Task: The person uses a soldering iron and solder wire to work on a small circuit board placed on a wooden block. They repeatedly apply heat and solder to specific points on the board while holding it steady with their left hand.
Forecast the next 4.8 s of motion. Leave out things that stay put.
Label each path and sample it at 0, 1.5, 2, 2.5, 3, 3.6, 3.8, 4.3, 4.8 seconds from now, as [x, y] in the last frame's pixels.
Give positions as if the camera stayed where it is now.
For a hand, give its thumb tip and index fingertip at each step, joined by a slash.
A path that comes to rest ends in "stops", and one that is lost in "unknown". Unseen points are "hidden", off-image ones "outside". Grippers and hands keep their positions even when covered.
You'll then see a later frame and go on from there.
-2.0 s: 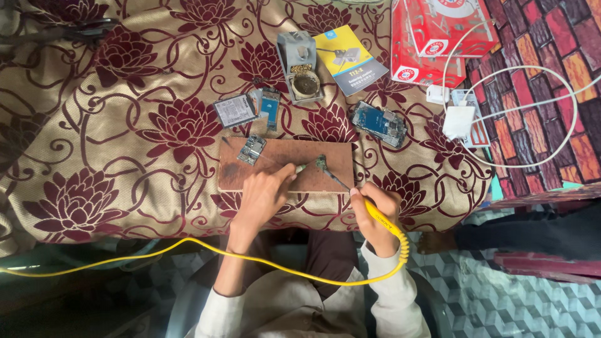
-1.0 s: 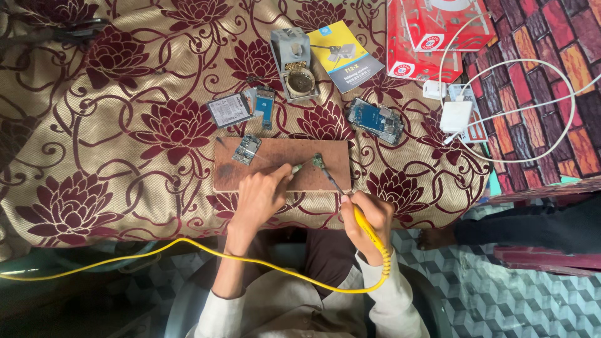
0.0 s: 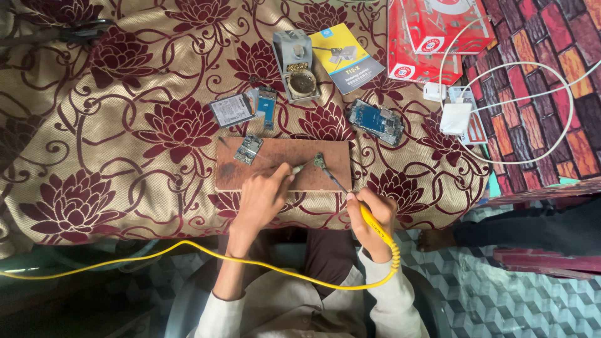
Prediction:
yellow soldering iron: [364, 210] [369, 212] [369, 211] [382, 194] [378, 200] [381, 192] stops
left hand: [289, 177]/[286, 175] [288, 180]/[289, 177] [287, 181]/[290, 178] [293, 175]/[294, 167] [288, 175]/[294, 167] [286, 177]/[288, 170] [284, 178]/[287, 172] [279, 187]/[287, 178] [280, 187]/[286, 178]
right hand: [351, 194]/[359, 207] [353, 194]/[362, 206] [355, 193]/[363, 207] [364, 183]/[373, 196] [359, 185]/[369, 197] [363, 178]/[371, 190] stops

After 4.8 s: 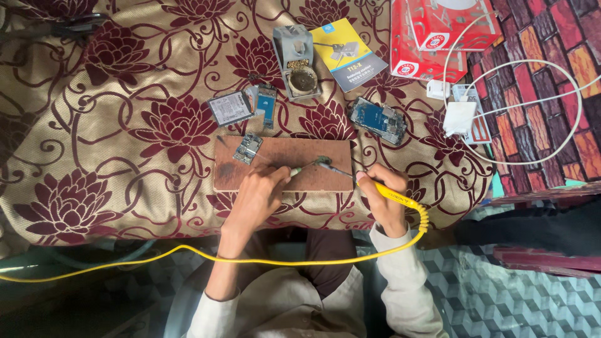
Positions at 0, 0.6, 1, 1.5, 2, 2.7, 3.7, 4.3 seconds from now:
yellow soldering iron: [379, 187] [382, 188] [387, 187] [385, 186] [387, 184] [386, 186] [385, 183] [380, 164]
right hand: [361, 175]/[371, 188] [363, 175]/[372, 188] [368, 176]/[376, 187] [365, 175]/[374, 186] [366, 173]/[375, 185] [365, 173]/[376, 186] [364, 172]/[375, 185] [357, 159]/[371, 169]

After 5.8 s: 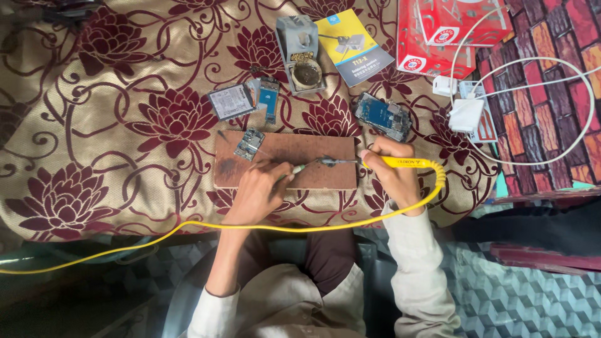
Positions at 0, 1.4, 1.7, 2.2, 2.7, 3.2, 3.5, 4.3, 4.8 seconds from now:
yellow soldering iron: [387, 161] [394, 180] [393, 182] [396, 186] [394, 187] [395, 187] [394, 187] [392, 188] [385, 180]
right hand: [365, 153]/[376, 165] [375, 169]/[381, 182] [374, 171]/[383, 185] [378, 173]/[383, 186] [378, 176]/[383, 188] [378, 175]/[383, 188] [377, 176]/[382, 188] [374, 176]/[380, 188] [365, 169]/[377, 183]

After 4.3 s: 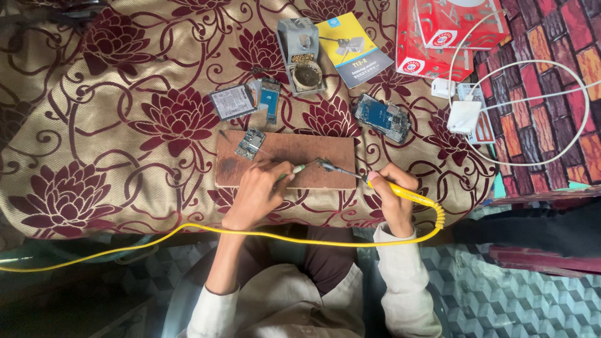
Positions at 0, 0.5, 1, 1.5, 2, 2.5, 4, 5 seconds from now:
yellow soldering iron: [391, 187] [384, 179] [383, 177] [382, 179] [381, 184] [383, 185] [389, 180] [386, 181]
left hand: [288, 177]/[288, 175] [285, 177]/[287, 173] [283, 184]/[288, 174] [285, 189]/[286, 180] [294, 191]/[293, 189] [294, 187]/[290, 188] [284, 176]/[282, 184] [283, 169]/[277, 171]
right hand: [373, 175]/[379, 187] [364, 168]/[376, 181] [362, 165]/[378, 179] [362, 168]/[376, 181] stops

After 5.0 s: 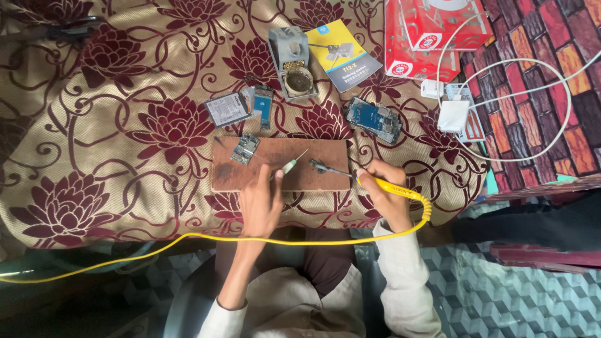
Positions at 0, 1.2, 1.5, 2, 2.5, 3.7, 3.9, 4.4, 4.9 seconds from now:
yellow soldering iron: [379, 183] [382, 198] [385, 198] [384, 200] [382, 202] [338, 86] [344, 82] [336, 76] [393, 183]
small green-handled screwdriver: [289, 166] [295, 181] [292, 177] [303, 173] stops
left hand: [279, 174]/[273, 176] [288, 190]/[286, 187] [285, 186]/[282, 183] [295, 183]/[295, 176] stops
right hand: [360, 172]/[373, 185] [369, 183]/[372, 194] [369, 183]/[376, 196] [368, 185]/[378, 200] [366, 187]/[377, 201] [323, 72]/[333, 86] [328, 65]/[336, 77] [323, 61]/[333, 73] [377, 171]/[384, 184]

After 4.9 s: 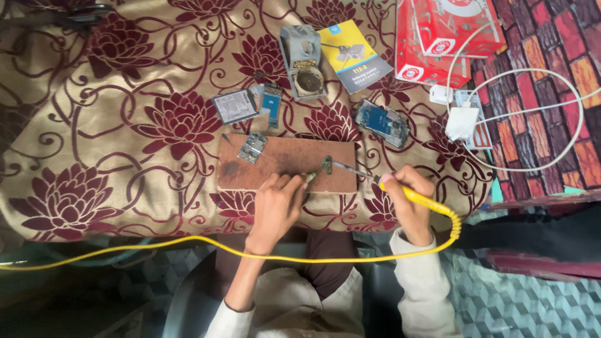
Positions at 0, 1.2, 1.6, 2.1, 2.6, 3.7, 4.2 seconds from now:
yellow soldering iron: [402, 190] [386, 202] stops
right hand: [387, 177]/[393, 190] [369, 189]/[383, 205] stops

